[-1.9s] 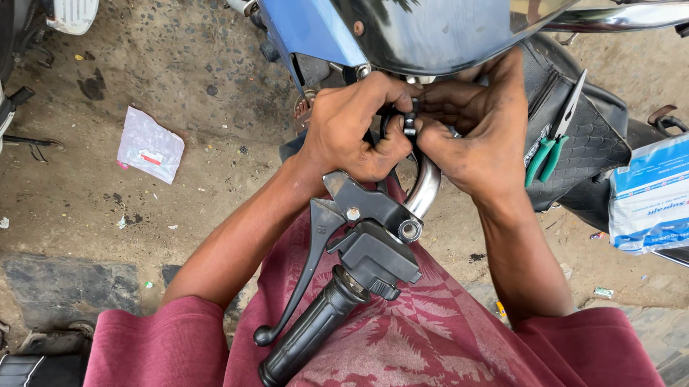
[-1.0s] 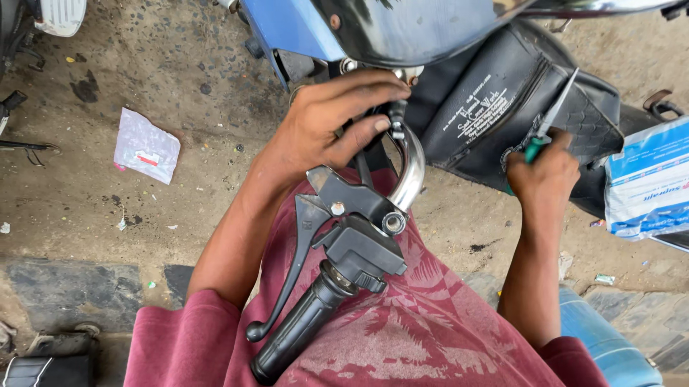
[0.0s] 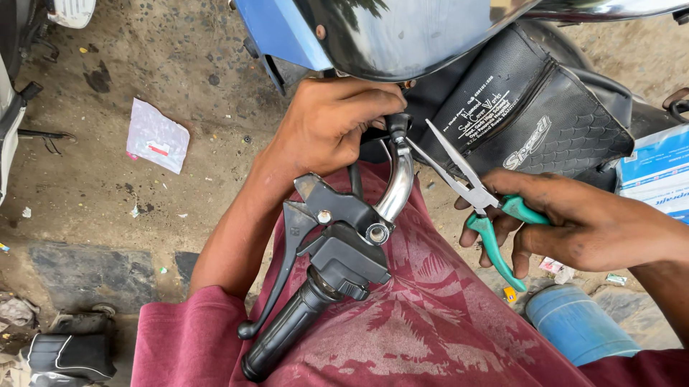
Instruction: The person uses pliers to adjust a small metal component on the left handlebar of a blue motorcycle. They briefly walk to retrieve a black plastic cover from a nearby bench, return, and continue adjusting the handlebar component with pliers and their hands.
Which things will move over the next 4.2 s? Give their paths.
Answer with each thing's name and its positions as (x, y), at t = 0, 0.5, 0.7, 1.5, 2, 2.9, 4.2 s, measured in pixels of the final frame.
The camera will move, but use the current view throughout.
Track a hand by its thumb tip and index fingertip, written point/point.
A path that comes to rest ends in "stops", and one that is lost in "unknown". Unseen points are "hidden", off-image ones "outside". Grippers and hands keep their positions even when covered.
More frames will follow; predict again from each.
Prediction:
green-handled needle-nose pliers: (481, 200) (479, 207) (474, 175) (514, 202) (538, 198) (476, 219) (491, 208)
black cable with metal end fitting: (397, 128) (399, 132) (406, 143) (421, 146) (435, 146) (427, 132) (434, 125)
left hand: (358, 115)/(393, 103) (361, 129)/(395, 107) (365, 141)/(401, 114) (389, 132)/(413, 113) (411, 136)/(413, 123) (400, 132)/(408, 118) (406, 127)/(418, 114)
right hand: (519, 241)/(478, 202) (512, 253)/(471, 218) (497, 229)/(455, 182) (548, 249)/(494, 210) (599, 234)/(542, 218) (493, 274)/(455, 219) (501, 261)/(476, 213)

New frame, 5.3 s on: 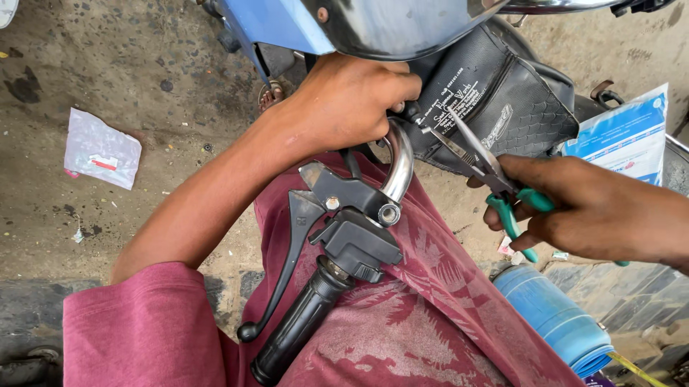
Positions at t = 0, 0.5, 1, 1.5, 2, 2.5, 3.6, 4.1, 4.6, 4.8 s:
green-handled needle-nose pliers: (501, 185) (511, 176) (504, 97) (485, 79) stops
black cable with metal end fitting: (415, 114) (417, 112) (410, 93) (357, 97) (307, 95) (284, 75) (320, 54) (299, 56) (296, 54) (294, 60)
left hand: (381, 111)/(400, 98) (391, 110)/(410, 93) (388, 95)/(405, 72) (349, 106)/(358, 82) (297, 106)/(290, 83) (257, 101)/(270, 64) (318, 78)/(302, 62) (301, 83)/(284, 57) (298, 73)/(292, 45) (287, 64)/(294, 60)
right hand: (514, 220)/(482, 194) (528, 208)/(480, 187) (503, 115)/(507, 82) (381, 78)/(375, 51) (328, 68)/(309, 68) (313, 60)/(304, 47) (333, 45)/(319, 34) (320, 42)/(306, 31) (315, 40)/(305, 31) (315, 46)/(302, 39)

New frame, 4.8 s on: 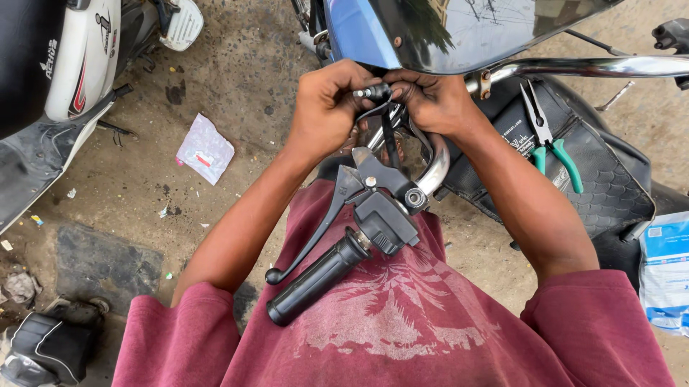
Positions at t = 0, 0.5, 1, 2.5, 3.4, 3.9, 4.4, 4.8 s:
black cable with metal end fitting: (374, 94) (375, 118) (401, 113) (375, 118) (369, 127) (372, 127) (374, 112) (387, 105)
left hand: (367, 94)/(373, 91) (379, 127)/(361, 113) (389, 109)/(384, 103) (379, 106)/(380, 114) (367, 117)/(378, 97) (365, 118)/(381, 97) (381, 107)/(391, 97) (377, 104)/(388, 82)
right hand: (394, 88)/(385, 81) (395, 94)/(380, 99) (415, 89)/(402, 88) (415, 101)/(397, 106) (407, 114)/(389, 110) (417, 115)/(399, 113) (417, 121)/(397, 120) (417, 99)/(408, 92)

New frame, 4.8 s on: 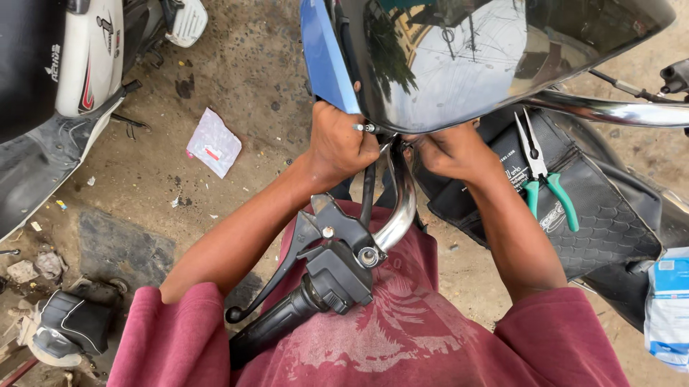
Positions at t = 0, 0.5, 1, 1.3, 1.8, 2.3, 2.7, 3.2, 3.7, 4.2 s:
black cable with metal end fitting: (371, 129) (364, 135) (384, 133) (396, 132) (419, 129) (409, 136) (409, 130) (409, 91) (424, 88) (417, 93)
left hand: (362, 127)/(373, 106) (363, 134)/(371, 127) (378, 122)/(374, 107) (353, 110)/(348, 110) (417, 110)/(419, 100) (400, 141)/(395, 119) (397, 130)/(393, 119) (398, 105)/(414, 79) (416, 111)/(422, 80) (398, 102)/(418, 79)
right hand: (405, 123)/(394, 116) (410, 127)/(384, 112) (389, 110)/(373, 109) (387, 96)/(378, 97) (429, 141)/(426, 113) (418, 147)/(420, 119) (419, 133)/(417, 110) (421, 94)/(417, 74) (441, 87)/(434, 68) (430, 96)/(425, 75)

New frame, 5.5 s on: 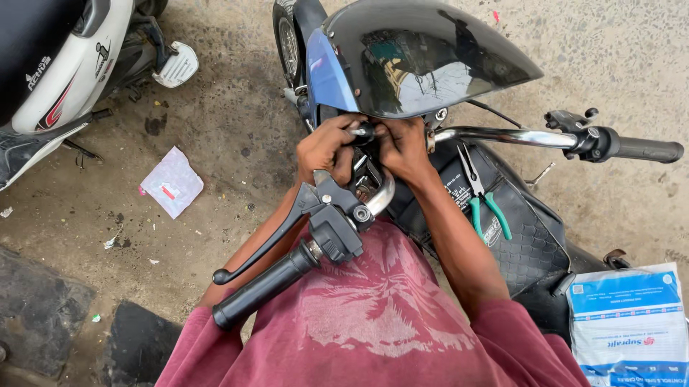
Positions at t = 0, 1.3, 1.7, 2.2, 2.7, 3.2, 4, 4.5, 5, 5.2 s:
black cable with metal end fitting: (364, 132) hidden hidden hidden (420, 72) (427, 76) (427, 101) (436, 116) (427, 115) (427, 113)
left hand: (351, 140)/(350, 131) (428, 78)/(438, 85) (421, 67)/(433, 78) (415, 74)/(417, 70) (424, 95)/(413, 86) (417, 73)/(420, 56) (419, 86)/(423, 78) (430, 97)/(430, 94) (425, 97)/(424, 92) (422, 110)/(413, 89)
right hand: (379, 127)/(366, 115) (431, 74)/(423, 67) (436, 76)/(437, 85) (417, 82)/(406, 83) (431, 74)/(436, 95) (427, 77)/(416, 72) (435, 105)/(429, 89) (450, 127)/(438, 102) (432, 125)/(434, 103) (426, 118)/(431, 99)

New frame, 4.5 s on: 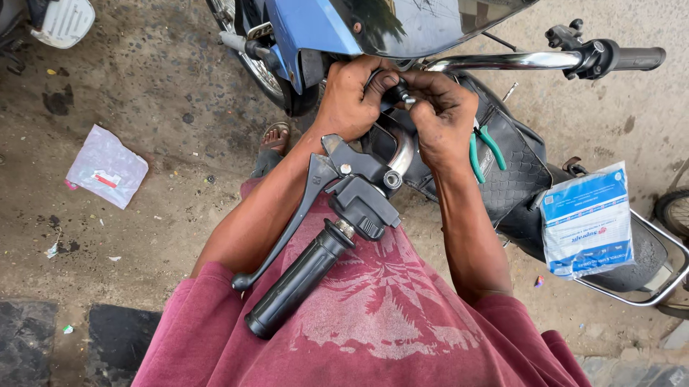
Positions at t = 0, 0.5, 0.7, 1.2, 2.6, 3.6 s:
black cable with metal end fitting: (403, 95) (393, 94) (394, 95) (382, 99) (369, 104) (370, 108)
left hand: (394, 74)/(393, 70) (389, 76)/(387, 68) (390, 94)/(375, 67) (374, 98)/(365, 84) (357, 105)/(369, 79) (359, 113)/(365, 89)
right hand: (419, 104)/(402, 77) (399, 106)/(398, 78) (394, 101)/(395, 76) (393, 108)/(386, 85) (370, 77)/(370, 72) (372, 89)/(370, 89)

